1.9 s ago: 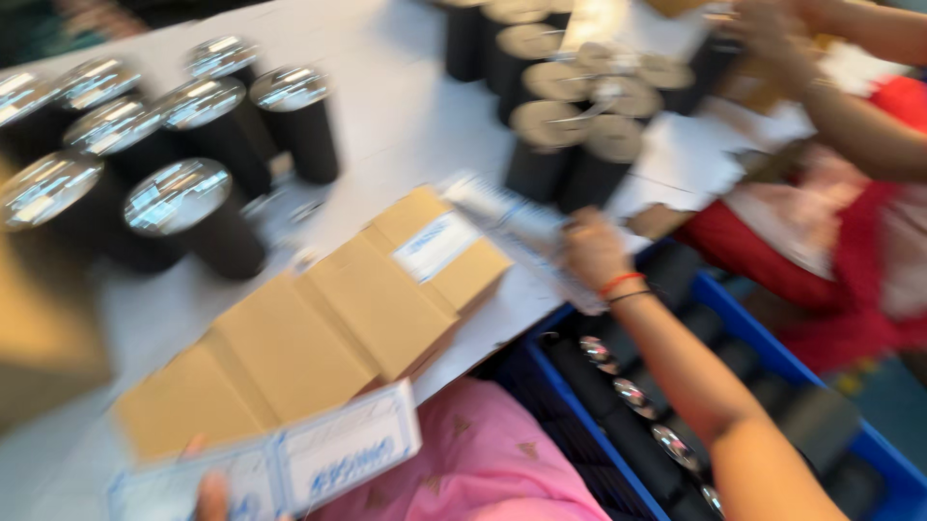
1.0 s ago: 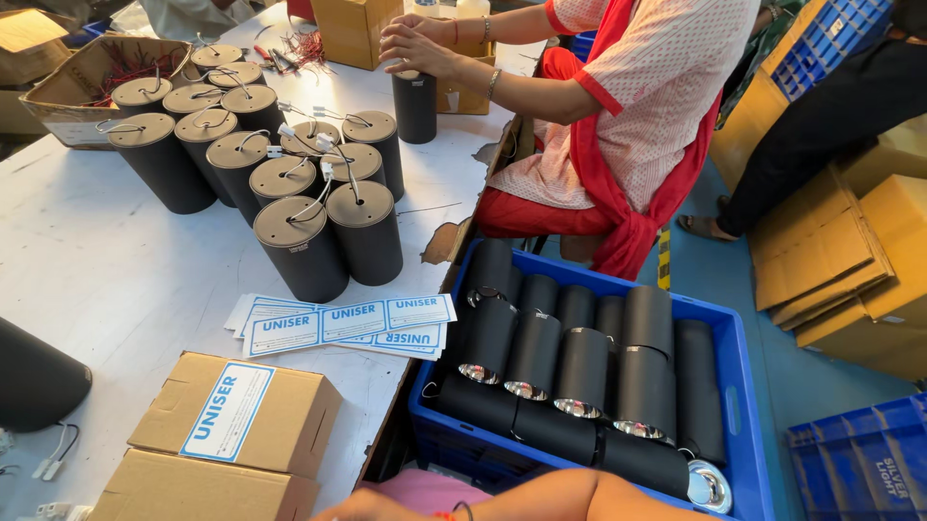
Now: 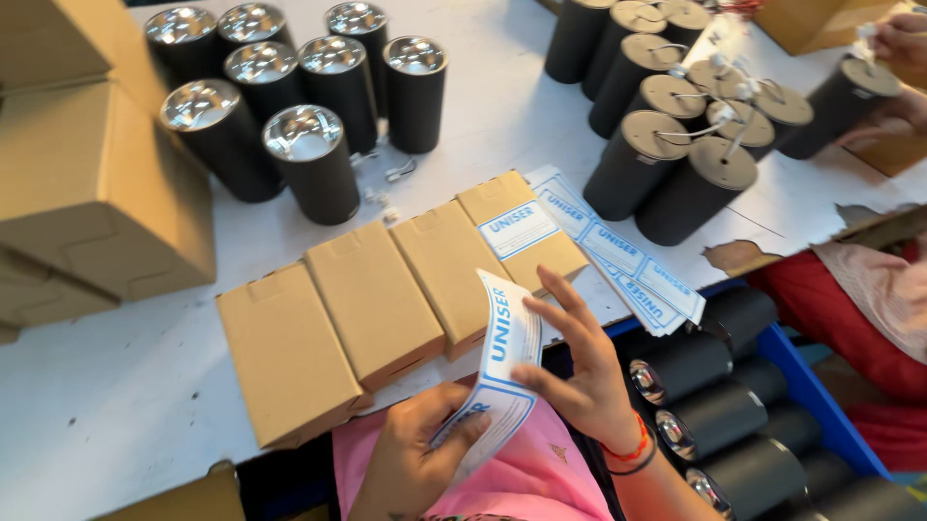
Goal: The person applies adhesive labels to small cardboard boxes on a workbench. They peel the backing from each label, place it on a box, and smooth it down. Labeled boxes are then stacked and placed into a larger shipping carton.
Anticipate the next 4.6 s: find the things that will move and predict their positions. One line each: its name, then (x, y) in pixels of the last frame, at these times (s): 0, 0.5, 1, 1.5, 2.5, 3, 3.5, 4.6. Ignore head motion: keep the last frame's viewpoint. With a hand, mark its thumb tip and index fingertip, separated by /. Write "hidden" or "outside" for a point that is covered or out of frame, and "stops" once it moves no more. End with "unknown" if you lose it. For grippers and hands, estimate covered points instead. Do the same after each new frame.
label strip with white backing paper: (500, 369) (520, 414) (462, 444) (437, 387) (433, 418) (436, 415) (429, 412) (428, 416)
blue and white UNISER label: hidden hidden (455, 421) (434, 386) (450, 408) (451, 407) (444, 401) (439, 407)
left hand: (483, 425)/(488, 410) (469, 435)/(438, 407) (412, 420)/(432, 394) (418, 418)/(408, 405) outside/(435, 372) outside/(439, 381) outside/(432, 384) (444, 444)/(431, 416)
right hand: (509, 373)/(526, 299) (527, 416)/(547, 404) (488, 440)/(482, 382) (430, 464)/(431, 410) (454, 470)/(463, 438) (468, 461)/(461, 444) (457, 471)/(457, 446) (460, 442)/(464, 435)

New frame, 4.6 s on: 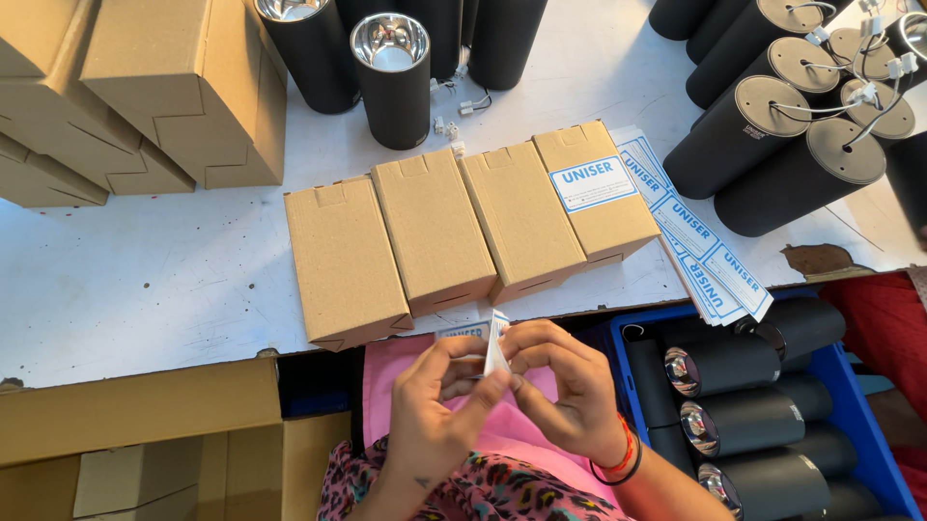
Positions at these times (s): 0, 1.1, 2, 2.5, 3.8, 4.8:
label strip with white backing paper: (495, 347) (483, 398) (500, 380) stops
blue and white UNISER label: (497, 344) (658, 315) (507, 315) (540, 187) (527, 198) (530, 206)
left hand: (498, 380)/(487, 352) (422, 414)/(399, 403) (493, 319)/(509, 303) (489, 192)/(485, 192) (485, 199)/(460, 181) (464, 224)/(457, 208)
right hand: (511, 381)/(518, 376) (721, 328)/(705, 335) (537, 295)/(538, 276) (570, 170)/(568, 172) (550, 185)/(557, 184) (475, 254)/(489, 188)

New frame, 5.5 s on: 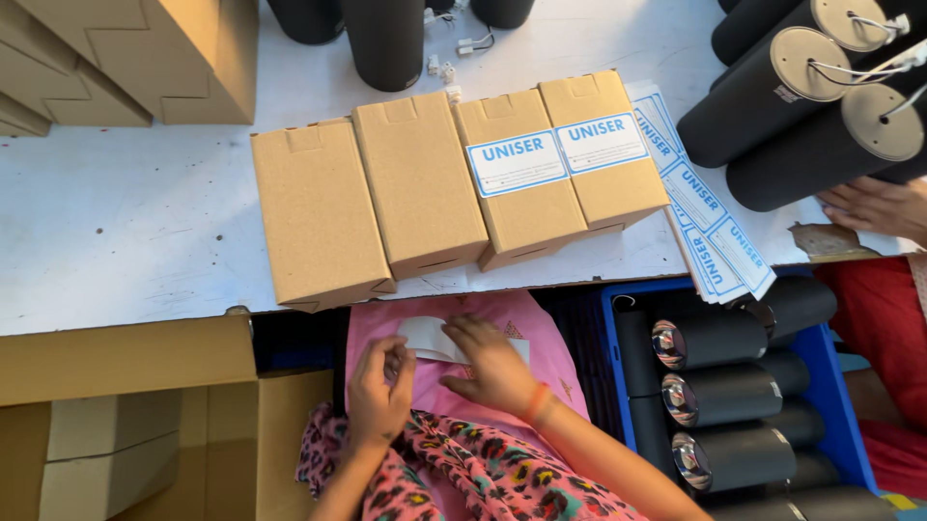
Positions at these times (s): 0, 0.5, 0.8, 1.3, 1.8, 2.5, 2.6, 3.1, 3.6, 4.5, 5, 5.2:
label strip with white backing paper: (452, 342) (427, 354) (462, 348) (473, 360) (482, 363) (488, 387) (488, 387) (490, 387) (485, 373) (412, 378) (438, 394) (420, 400)
blue and white UNISER label: hidden (426, 351) (465, 349) (476, 356) (485, 359) (490, 380) (490, 380) (492, 381) (487, 368) (499, 458) (432, 167) (419, 166)
blue and white UNISER label: hidden hidden hidden hidden hidden hidden hidden hidden hidden (409, 433) (418, 407) (404, 415)
left hand: (407, 351)/(400, 340) (408, 356)/(408, 326) (463, 341)/(457, 334) (472, 354)/(473, 337) (476, 362)/(478, 334) (482, 369)/(485, 354) (482, 369)/(486, 354) (481, 369)/(486, 357) (476, 365)/(480, 356) (360, 296)/(373, 309) (460, 348)/(462, 334) (414, 359)/(418, 343)
right hand: (450, 379)/(452, 333) (450, 363)/(443, 351) (497, 341)/(511, 300) (490, 355)/(492, 335) (501, 353)/(499, 349) (499, 355)/(496, 344) (498, 358)/(498, 346) (502, 360)/(499, 346) (497, 353)/(501, 341) outside/(580, 501) (468, 155)/(487, 124) (454, 153)/(470, 123)

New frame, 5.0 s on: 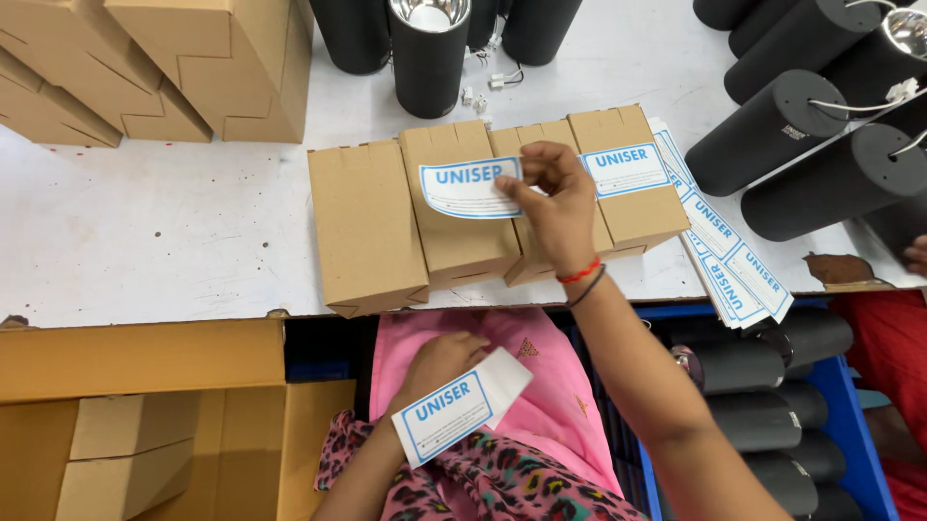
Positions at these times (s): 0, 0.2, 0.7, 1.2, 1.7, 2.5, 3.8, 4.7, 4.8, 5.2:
label strip with white backing paper: (463, 405) (445, 411) (444, 364) hidden hidden hidden hidden hidden hidden hidden
blue and white UNISER label: (471, 188) (457, 187) (462, 186) (459, 188) (452, 179) (451, 187) (457, 184) stops
blue and white UNISER label: (443, 417) (429, 424) (430, 373) hidden hidden hidden hidden hidden hidden hidden
small brown cardboard box: (368, 224) (368, 224) (368, 224) (368, 224) (368, 224) (368, 224) (368, 224) (366, 228) (365, 230) (363, 206)
left hand: (485, 362)/(488, 350) (440, 371)/(444, 356) (432, 315)/(434, 310) (419, 178)/(407, 174) (414, 163)/(405, 155) (414, 176)/(403, 170) (482, 227)/(435, 165) (467, 163)/(444, 119) (475, 175)/(440, 118) (445, 287)/(429, 212)
right hand: (504, 178)/(524, 151) (491, 177)/(507, 150) (493, 171)/(509, 144) (493, 170)/(507, 143) (501, 166)/(503, 150) (497, 171)/(503, 169) (460, 220)/(478, 156) (537, 270)/(553, 222) (541, 279)/(559, 226) (565, 264)/(602, 221)

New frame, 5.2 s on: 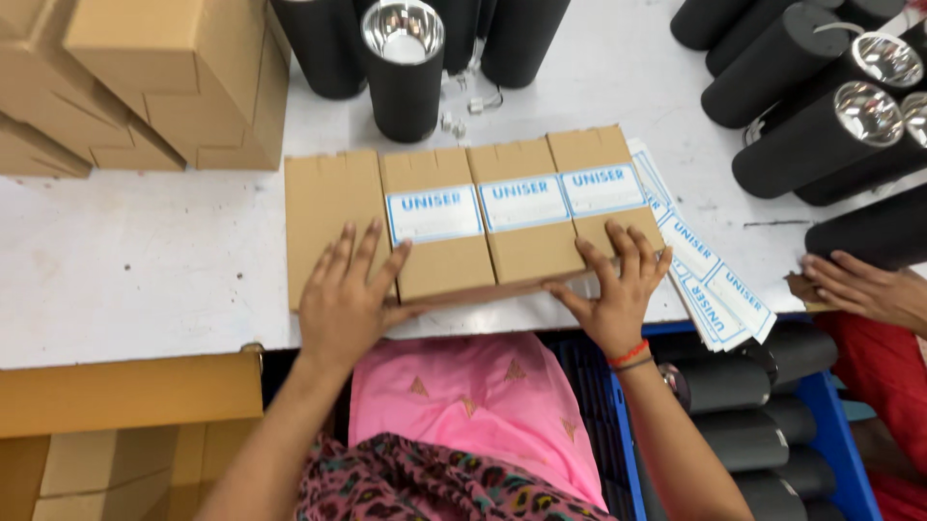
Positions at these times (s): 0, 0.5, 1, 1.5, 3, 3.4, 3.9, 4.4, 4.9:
label strip with white backing paper: hidden hidden (438, 346) (508, 354) (476, 433) (486, 434) (482, 425) (494, 392) (549, 383)
blue and white UNISER label: hidden hidden hidden hidden (484, 456) (493, 449) (486, 429) (601, 318) (865, 368)
left hand: (423, 311)/(405, 237) (349, 335)/(318, 314) (444, 399)/(423, 366) (490, 354)/(503, 342) (473, 422)/(473, 406) (485, 427)/(475, 419) (471, 417)/(466, 408) (447, 420)/(447, 409) (521, 412)/(531, 402)
right hand: (543, 283)/(578, 241) (452, 384)/(453, 357) (451, 370)/(460, 367) (594, 313)/(612, 282) (492, 411)/(492, 394) (502, 394)/(497, 394) (499, 383)/(488, 382) (654, 300)/(642, 299) (909, 425)/(890, 418)

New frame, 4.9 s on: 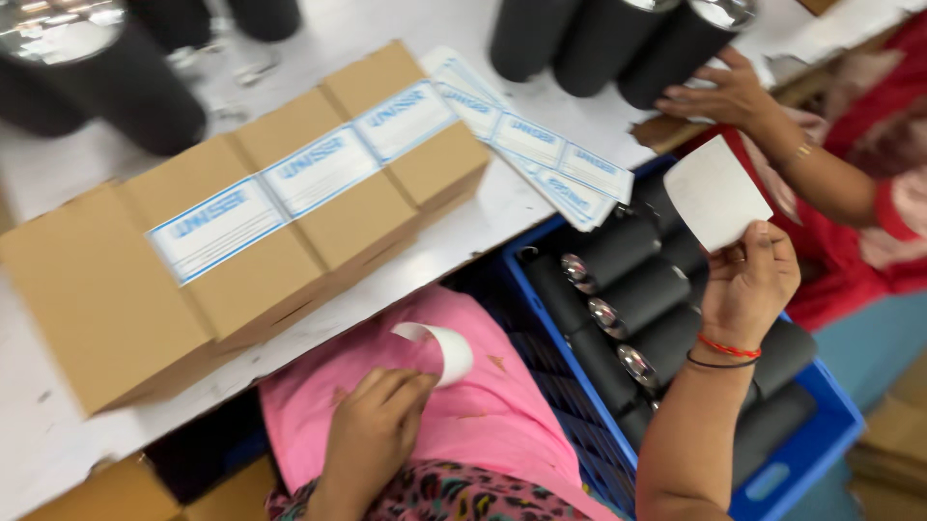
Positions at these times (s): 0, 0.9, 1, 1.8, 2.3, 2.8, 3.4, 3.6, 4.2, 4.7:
blue and white UNISER label: (717, 192) (504, 306) (445, 347) (194, 376) (31, 324) outside (53, 393) outside (40, 303) (86, 292)
left hand: (426, 394)/(430, 380) (479, 384)/(430, 321) (475, 385)/(418, 342) (132, 415)/(122, 372) outside (56, 382)/(59, 346) (68, 423)/(46, 428) outside outside (12, 321)/outside
right hand: (765, 229)/(750, 228) (540, 299)/(538, 276) (476, 326)/(470, 296) (261, 337)/(263, 333) (132, 270)/(134, 251) (124, 275)/(118, 221) (96, 359)/(64, 303) (81, 308)/(65, 242) (118, 261)/(121, 255) (142, 260)/(156, 252)

